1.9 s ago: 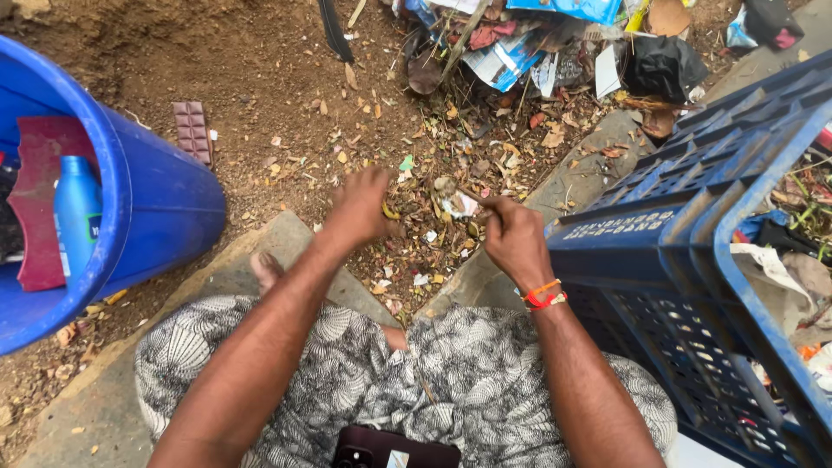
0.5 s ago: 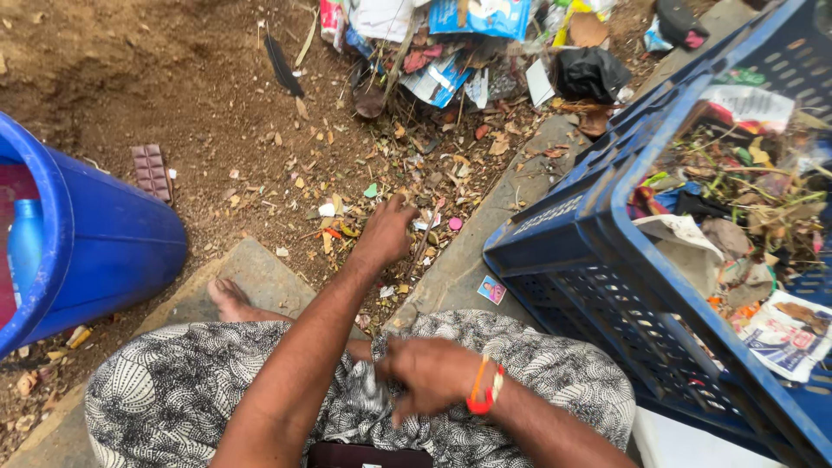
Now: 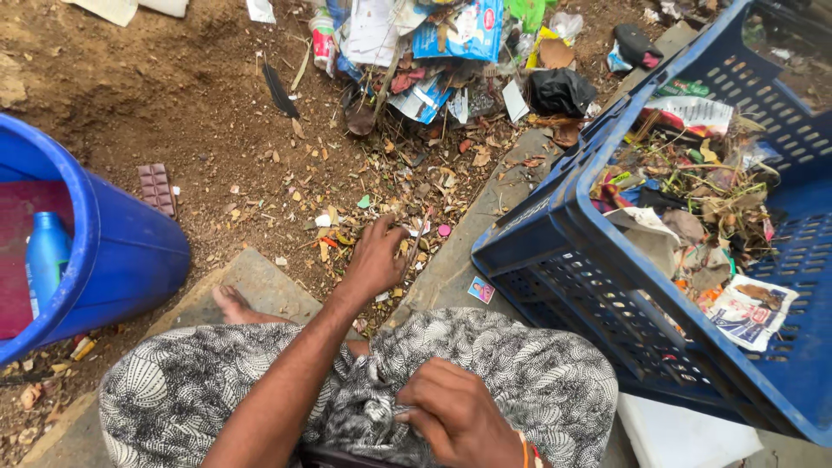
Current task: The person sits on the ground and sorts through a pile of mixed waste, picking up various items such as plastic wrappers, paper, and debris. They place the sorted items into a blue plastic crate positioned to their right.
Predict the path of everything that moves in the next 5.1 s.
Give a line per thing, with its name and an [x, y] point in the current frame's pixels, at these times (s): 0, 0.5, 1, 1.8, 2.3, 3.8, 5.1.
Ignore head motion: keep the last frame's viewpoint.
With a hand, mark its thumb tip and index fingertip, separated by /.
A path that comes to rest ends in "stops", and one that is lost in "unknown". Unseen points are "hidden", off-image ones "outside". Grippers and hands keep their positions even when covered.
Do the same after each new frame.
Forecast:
thin wooden stick: [416, 243] [416, 243] [416, 243] [416, 243] [419, 238] [456, 187] [451, 198]
maroon smartphone: [358, 459] [326, 450] [327, 451] [328, 444] stops
handful of dry leaves and paper scraps: hidden hidden hidden hidden [372, 225] [405, 225] [393, 229]
left hand: [400, 263]/[405, 234] [399, 271]/[402, 246] [393, 264]/[398, 243] [363, 244]/[379, 217] [372, 252]/[388, 227] [426, 239]/[422, 223] [396, 235]/[407, 229]
right hand: [407, 420]/[411, 406] [346, 467]/[347, 456] outside/[345, 462] [415, 291]/[398, 275] [403, 288]/[405, 280] [484, 217]/[481, 207] [474, 219]/[472, 212]

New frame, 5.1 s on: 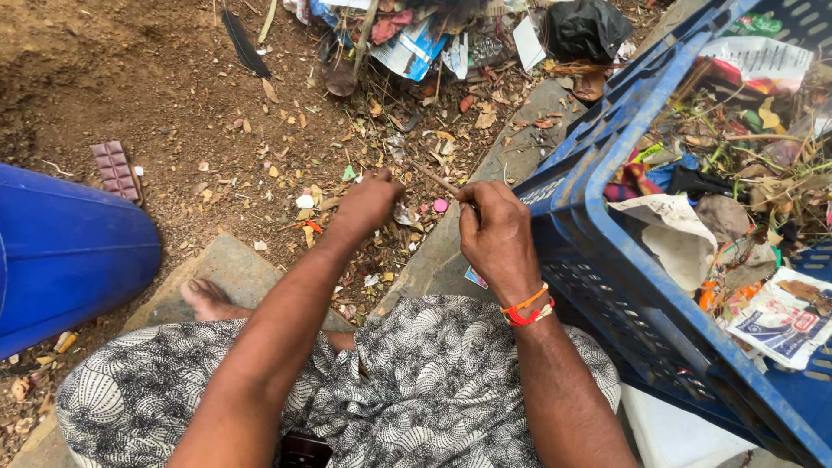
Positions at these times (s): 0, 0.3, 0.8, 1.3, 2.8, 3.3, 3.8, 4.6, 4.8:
thin wooden stick: [437, 179] [437, 191] hidden hidden [431, 198] stops
handful of dry leaves and paper scraps: [386, 202] [352, 181] [700, 36] hidden hidden hidden hidden hidden hidden
left hand: [389, 209]/[402, 201] [351, 194]/[355, 169] [696, 88]/[704, 9] [721, 141]/[762, 82] [407, 227]/[421, 190] [405, 230]/[423, 215] [395, 212]/[393, 166] [372, 235]/[397, 209] [374, 226]/[388, 220]
right hand: [465, 205]/[462, 196] [464, 211]/[462, 203] [448, 219]/[442, 215] [451, 220]/[446, 213] [455, 211]/[453, 205] stops

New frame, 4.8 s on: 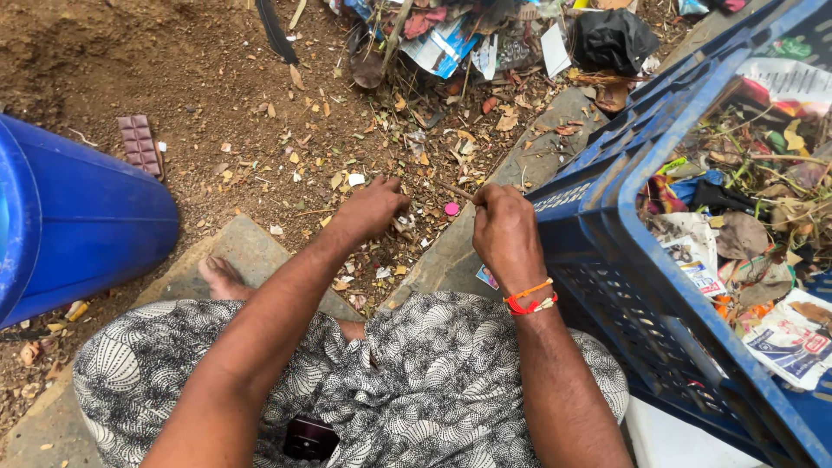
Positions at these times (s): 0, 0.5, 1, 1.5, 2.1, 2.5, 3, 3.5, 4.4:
thin wooden stick: [459, 191] hidden hidden hidden [426, 222] [385, 285] [385, 248] [416, 222] [366, 249]
handful of dry leaves and debris: [398, 212] [397, 128] [803, 180] hidden hidden hidden hidden hidden hidden
left hand: [391, 217]/[405, 212] [405, 147]/[413, 122] [767, 178]/[795, 172] [567, 146]/[577, 101] [321, 234]/[323, 207] [319, 187]/[322, 182] [312, 188]/[318, 179] [314, 184]/[318, 172] [308, 180]/[315, 166]
right hand: [482, 206]/[479, 201] [486, 212]/[477, 207] [475, 214]/[470, 198] [477, 210]/[469, 205] [456, 217]/[454, 214] [414, 268]/[407, 266] [407, 242]/[402, 241] [441, 210]/[438, 212] [396, 253]/[387, 243]

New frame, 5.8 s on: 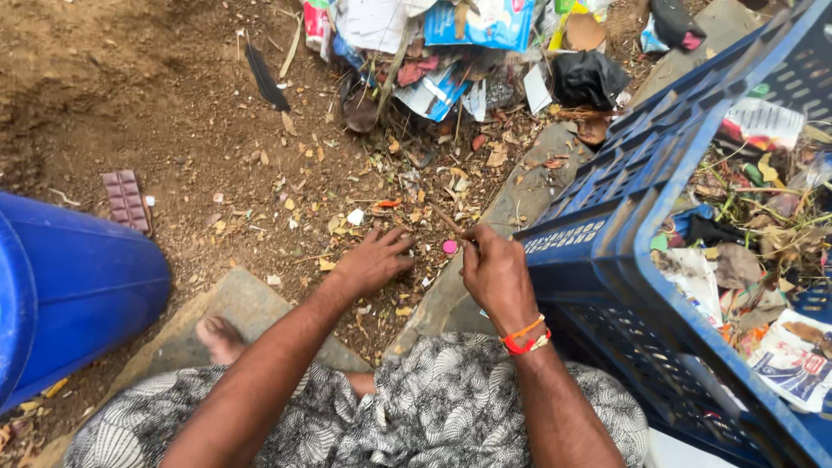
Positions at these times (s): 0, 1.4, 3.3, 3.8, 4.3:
left hand: [386, 277]/[411, 263] [383, 281]/[410, 250] [330, 245]/[328, 226] [345, 222]/[342, 207] [337, 218]/[337, 202]
right hand: [465, 239]/[464, 234] [479, 236]/[477, 233] [476, 152]/[474, 153] unknown

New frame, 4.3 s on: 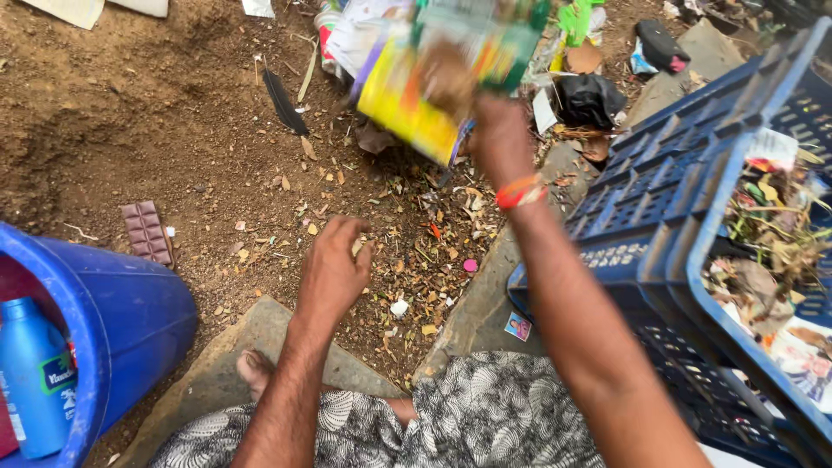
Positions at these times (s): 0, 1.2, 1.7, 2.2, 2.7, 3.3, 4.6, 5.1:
stained lined paper sheet: hidden hidden hidden hidden [507, 38] [518, 39] [485, 123] [485, 123]
crumpled blue plastic wrapper: hidden [423, 158] [403, 203] stops
yellow and green snack packet: [429, 85] [401, 230] stops
bundle of crumpled white papers: [364, 32] [385, 87] [322, 157] stops
large dark grey plastic bag: hidden hidden [437, 9] [430, 5] [342, 26] stops
left hand: [370, 247]/[368, 230] [354, 235]/[350, 218] [350, 233]/[347, 217] [348, 230]/[346, 214] [350, 231]/[349, 216] [343, 226]/[343, 210] [308, 210]/[309, 196] [346, 222]/[339, 221]
right hand: [481, 124]/[477, 122] [469, 144]/[468, 138] [533, 94]/[532, 96] [503, 33]/[498, 23] [487, 212]/[482, 200] [502, 86]/[496, 76] [421, 182]/[409, 167] [502, 287]/[494, 270]

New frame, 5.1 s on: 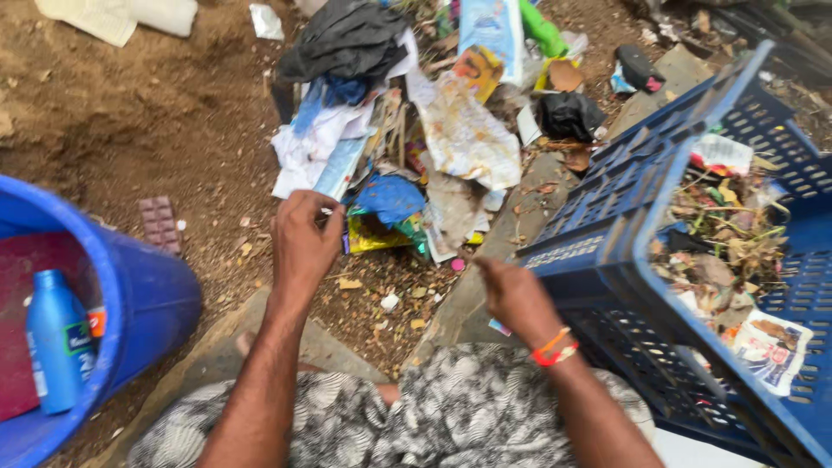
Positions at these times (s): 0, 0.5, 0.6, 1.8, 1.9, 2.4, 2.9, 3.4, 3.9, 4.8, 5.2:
thin wooden stick: [476, 261] [457, 249] [458, 248] hidden hidden hidden [476, 253] [472, 257] [467, 250] [459, 238] [458, 241]
stained lined paper sheet: [465, 130] [462, 136] [460, 136] outside outside [685, 233] stops
crumpled blue plastic wrapper: [389, 199] [389, 199] [389, 199] [389, 199] [389, 199] [389, 199] [387, 200] [403, 165] [483, 198] [659, 269] [659, 269]
left hand: [341, 208]/[335, 207] [419, 148]/[411, 147] [421, 151]/[410, 151] outside outside [587, 255]/[600, 222] [384, 231]/[375, 213] [401, 142]/[399, 140] unknown
right hand: [483, 273]/[475, 259] [477, 270]/[469, 260] [477, 268]/[470, 261] [481, 268]/[477, 258] [486, 273]/[481, 262] [482, 267]/[471, 253] [491, 262]/[483, 255] [487, 262]/[480, 259] [473, 264]/[475, 248] [483, 256]/[475, 243] [482, 255]/[475, 244]

